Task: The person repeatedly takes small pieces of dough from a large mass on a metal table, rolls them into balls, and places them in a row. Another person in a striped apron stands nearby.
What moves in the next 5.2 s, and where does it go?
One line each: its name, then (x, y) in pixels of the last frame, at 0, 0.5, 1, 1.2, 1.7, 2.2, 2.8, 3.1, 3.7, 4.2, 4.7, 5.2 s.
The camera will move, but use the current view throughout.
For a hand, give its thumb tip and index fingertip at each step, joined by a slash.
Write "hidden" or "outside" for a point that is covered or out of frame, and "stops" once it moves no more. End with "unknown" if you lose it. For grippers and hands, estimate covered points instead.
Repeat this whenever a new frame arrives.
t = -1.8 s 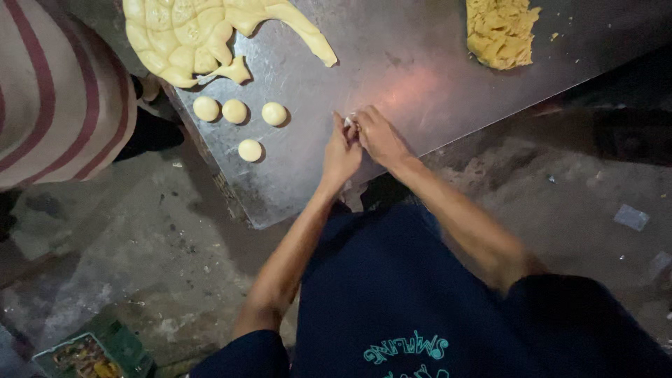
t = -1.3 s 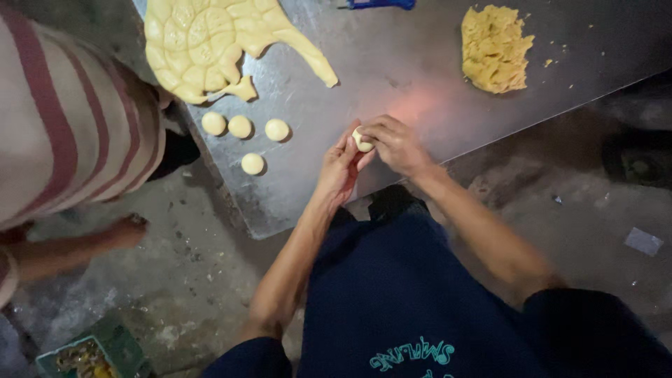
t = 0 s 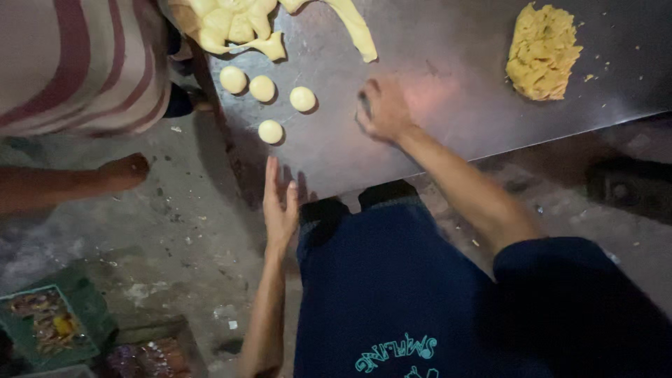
small pale dough ball: (363, 96) (338, 74) (309, 49) stops
small pale dough ball: hidden hidden hidden hidden hidden hidden hidden (373, 96) (404, 125) (370, 154) (373, 150) (371, 143)
left hand: (294, 185)/(277, 159) (277, 175)/(275, 161) (277, 182)/(281, 170) (275, 180)/(279, 169) (270, 183)/(274, 172) (264, 188)/(265, 175) (327, 72)/(333, 82) (344, 17)/(346, 22) (386, 107)/(409, 119) (369, 147)/(373, 147) (368, 146)/(368, 142) (353, 119)/(368, 130)
right hand: (373, 115)/(373, 96) (381, 121)/(379, 109) (383, 75)/(387, 53) (382, 54)/(384, 15) (371, 124)/(361, 107) (322, 64)/(322, 40) (340, 39)/(362, 30) (371, 94)/(371, 91) (420, 140)/(425, 119) (543, 81)/(554, 69) (569, 86)/(575, 73) (564, 81)/(571, 65)

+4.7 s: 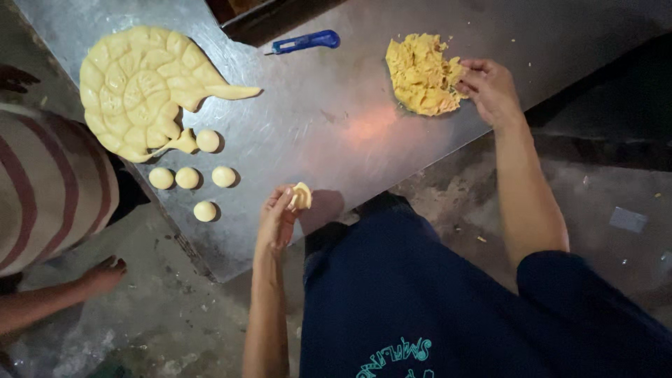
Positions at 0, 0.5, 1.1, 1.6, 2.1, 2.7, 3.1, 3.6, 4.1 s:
small pale dough ball: (300, 196) (295, 191) (280, 178) (270, 149) (301, 165) (315, 165) (313, 171) (310, 160) (310, 163)
pinch of yellow filling: hidden (455, 69) (365, 107) hidden hidden hidden hidden hidden hidden
left hand: (293, 195)/(295, 190) (271, 178)/(289, 181) (269, 171)/(281, 169) (269, 156)/(274, 139) (295, 164)/(293, 147) (312, 174)/(305, 158) (309, 173)/(305, 164) (311, 169)/(305, 154) (306, 172)/(301, 154)
right hand: (458, 80)/(462, 65) (449, 79)/(450, 63) (371, 113)/(368, 104) (283, 163)/(267, 150) (308, 174)/(295, 155) (313, 162)/(307, 148) (316, 176)/(311, 164) (308, 158)/(309, 152) (309, 156)/(307, 150)

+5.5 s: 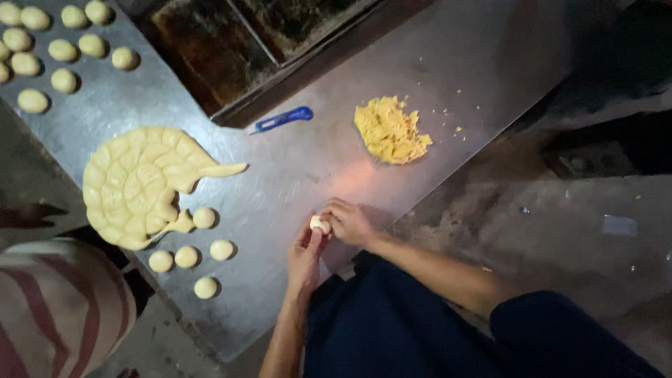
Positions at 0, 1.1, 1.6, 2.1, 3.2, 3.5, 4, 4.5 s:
small pale dough ball: (320, 225) (315, 199) hidden hidden (227, 216) (238, 221) stops
small pale dough ball: (182, 223) (182, 223) (182, 223) (182, 223) (182, 223) (182, 223) (227, 243) (272, 263)
left hand: (315, 229)/(312, 216) (268, 286)/(259, 274) (268, 284)/(263, 272) (266, 288)/(261, 277) (249, 324)/(248, 313) (249, 319)/(249, 309) (250, 325)/(250, 315) (283, 253)/(305, 247)
right hand: (329, 220)/(324, 217) (322, 207)/(317, 195) (323, 221)/(319, 212) (307, 184)/(310, 178) (249, 211)/(233, 202) (221, 162)/(227, 150) (194, 226)/(193, 218) (296, 271)/(279, 261)

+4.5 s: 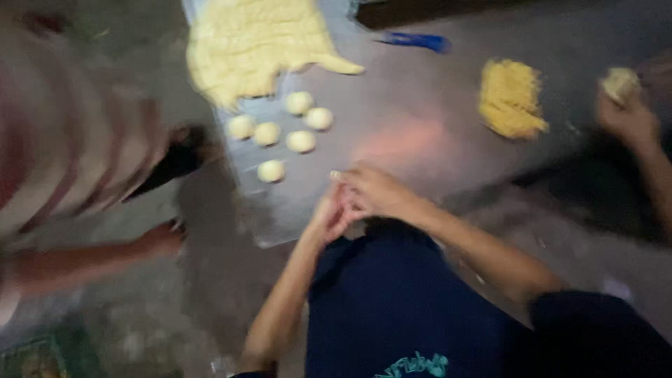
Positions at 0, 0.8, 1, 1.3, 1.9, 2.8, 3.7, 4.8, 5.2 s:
small pale dough ball: (337, 176) (344, 201) (347, 191) (337, 194) (333, 196) (380, 131) (377, 159) stops
left hand: (339, 174)/(363, 180) (342, 195)/(345, 190) (347, 194)/(348, 182) (343, 192)/(339, 187) (325, 161)/(329, 187) (365, 139)/(375, 124) (372, 164)/(372, 152) (375, 161)/(373, 150) (369, 158)/(367, 150)
right hand: (352, 196)/(340, 178) (511, 89)/(518, 79) (520, 85)/(517, 74) (523, 87)/(523, 75) (529, 92)/(524, 85) (391, 140)/(401, 106) (385, 157)/(380, 148) (384, 159)/(383, 154) (384, 159)/(374, 152)

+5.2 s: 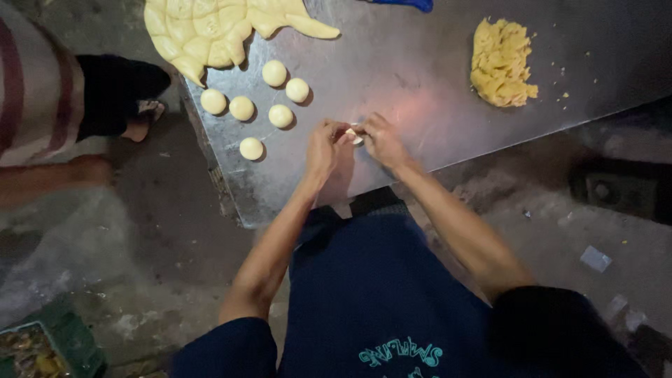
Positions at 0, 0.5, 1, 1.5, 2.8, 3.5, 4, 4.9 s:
small pale dough ball: (355, 135) (349, 123) (365, 126) (370, 131) hidden (384, 112) (387, 110) (240, 172)
left hand: (350, 133)/(348, 124) (349, 137)/(338, 114) (357, 129)/(361, 111) (365, 133)/(365, 115) (260, 199)/(259, 188) (260, 192)/(262, 181) (259, 203)/(261, 192) (236, 185)/(228, 171)
right hand: (366, 134)/(355, 126) (354, 131)/(353, 125) (370, 125)/(367, 115) (384, 125)/(377, 121) (370, 121)/(373, 114) (371, 91)/(373, 84) (372, 80)/(359, 76) (317, 157)/(314, 136)

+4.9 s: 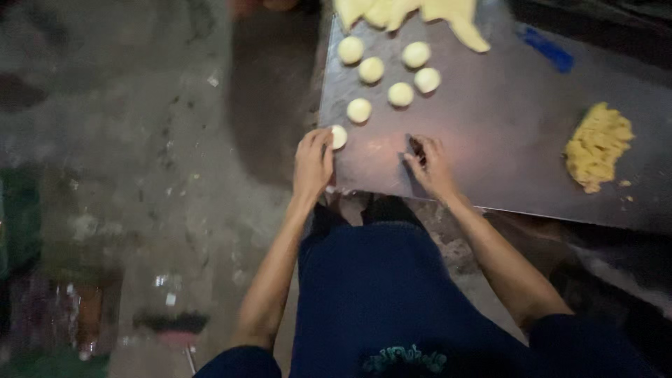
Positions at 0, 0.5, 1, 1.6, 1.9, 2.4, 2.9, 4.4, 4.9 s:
small pale dough ball: (336, 136) (353, 144) stops
small pale dough piece: hidden hidden hidden (272, 172) (354, 154) (407, 157) (429, 159) (507, 137) (471, 157)
left hand: (331, 146)/(331, 130) (325, 105)/(319, 94) (331, 23)/(323, 20) (272, 178)/(267, 153) (357, 157)/(353, 145) (419, 166)/(408, 146) (430, 150)/(429, 153) (498, 138)/(502, 124) (467, 162)/(470, 148)
right hand: (408, 156)/(415, 135) (449, 58)/(452, 53) (487, 164)/(488, 158) (516, 160)/(518, 156) (620, 185)/(625, 180) (579, 153)/(585, 149) (579, 164)/(584, 162) (500, 143)/(507, 129) (477, 150)/(478, 142)

